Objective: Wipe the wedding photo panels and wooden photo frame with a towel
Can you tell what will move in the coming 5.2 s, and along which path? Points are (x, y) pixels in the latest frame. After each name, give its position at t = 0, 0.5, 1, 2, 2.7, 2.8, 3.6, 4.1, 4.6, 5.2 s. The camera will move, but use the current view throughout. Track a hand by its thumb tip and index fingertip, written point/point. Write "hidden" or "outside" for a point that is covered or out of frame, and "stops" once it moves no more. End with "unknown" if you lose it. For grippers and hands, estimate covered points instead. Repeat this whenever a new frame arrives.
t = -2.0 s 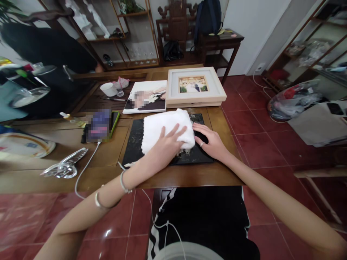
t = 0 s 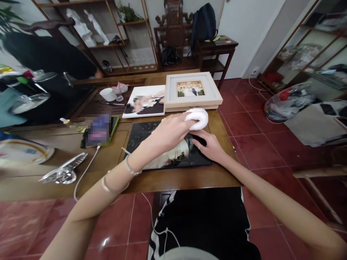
white towel: (187, 121) (166, 123) (162, 133) (163, 160) (153, 147) (154, 156) (150, 124) (152, 164) (146, 125) (139, 156)
left hand: (189, 127)/(194, 127) (168, 133)/(179, 133) (161, 145)/(176, 145) (170, 181)/(174, 183) (171, 162)/(163, 165) (170, 176)/(160, 181) (166, 138)/(164, 136) (164, 186)/(154, 195) (161, 141)/(162, 140) (155, 178)/(146, 185)

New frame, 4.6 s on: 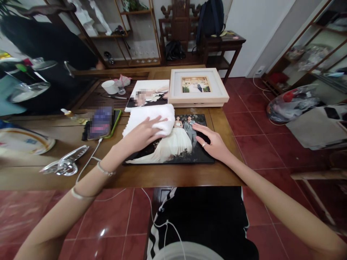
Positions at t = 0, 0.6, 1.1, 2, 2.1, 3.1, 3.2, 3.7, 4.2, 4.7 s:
white towel: (150, 121) (142, 152) (141, 131) (130, 163) (131, 161) (147, 154) (146, 159) (153, 120) (163, 160) (165, 122)
left hand: (165, 137)/(165, 136) (158, 174)/(149, 180) (153, 148)/(151, 151) (132, 191)/(136, 188) (133, 188)/(136, 185) (162, 178)/(159, 180) (161, 184)/(158, 186) (169, 133)/(169, 132) (175, 190)/(176, 188) (181, 138)/(180, 136)

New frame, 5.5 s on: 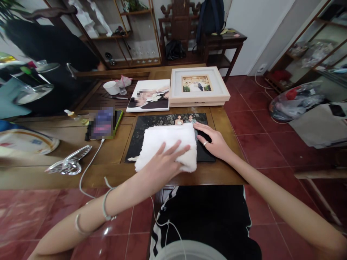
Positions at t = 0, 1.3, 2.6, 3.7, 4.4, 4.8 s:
white towel: (168, 147) (168, 165) (196, 115) (169, 133) (169, 151) (169, 145)
left hand: (181, 171)/(182, 170) (181, 194)/(182, 194) (209, 123)/(196, 128) (186, 147)/(187, 144) (181, 173)/(183, 172) (183, 165)/(187, 163)

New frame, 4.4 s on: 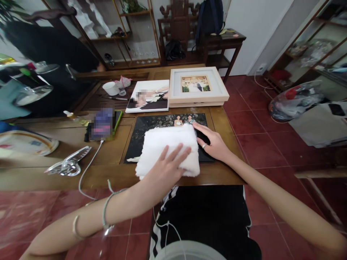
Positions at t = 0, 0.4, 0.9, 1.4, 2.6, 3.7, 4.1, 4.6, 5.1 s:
white towel: (169, 151) (168, 145) (167, 125) (167, 161) (160, 160) (152, 161) (147, 138) (147, 120) (149, 157)
left hand: (180, 174)/(183, 172) (183, 166)/(186, 163) (182, 137)/(180, 135) (179, 187)/(182, 184) (172, 185)/(169, 184) (170, 187)/(164, 189) (164, 155)/(164, 155) (160, 134)/(163, 134) (152, 179)/(150, 191)

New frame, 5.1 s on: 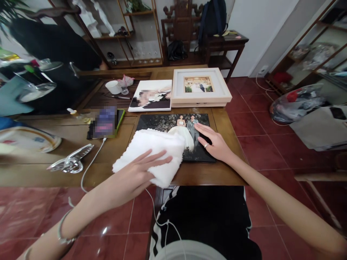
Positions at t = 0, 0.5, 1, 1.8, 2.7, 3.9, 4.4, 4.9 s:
white towel: (151, 156) (151, 124) (148, 135) (150, 116) (136, 155) (141, 163) (147, 125) (163, 153)
left hand: (154, 178)/(152, 190) (159, 137)/(163, 141) (156, 152)/(158, 156) (155, 128)/(162, 131) (134, 172)/(142, 181) (135, 183)/(141, 198) (152, 138)/(160, 142) (166, 173)/(174, 179)

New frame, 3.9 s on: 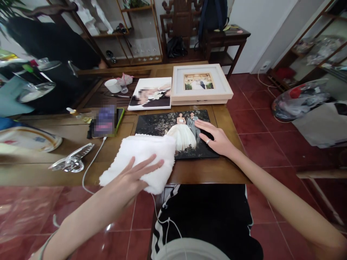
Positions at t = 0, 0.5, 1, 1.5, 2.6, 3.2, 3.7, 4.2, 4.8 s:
white towel: (141, 162) (147, 124) (163, 152) (169, 125) (173, 139) (180, 113) (203, 112) (178, 130) (166, 163)
left hand: (135, 182)/(142, 197) (152, 137)/(160, 140) (166, 172)/(174, 178) (175, 138)/(185, 139) (179, 154)/(187, 159) (186, 115)/(183, 119) (207, 119)/(203, 125) (189, 142)/(192, 141) (167, 182)/(177, 187)
right hand: (200, 134)/(191, 124) (200, 134)/(192, 124) (200, 134)/(192, 124) (200, 134)/(192, 124) (201, 135)/(192, 123) (200, 134)/(192, 124) (200, 134)/(193, 126) (204, 127)/(199, 116) (200, 134)/(194, 120)

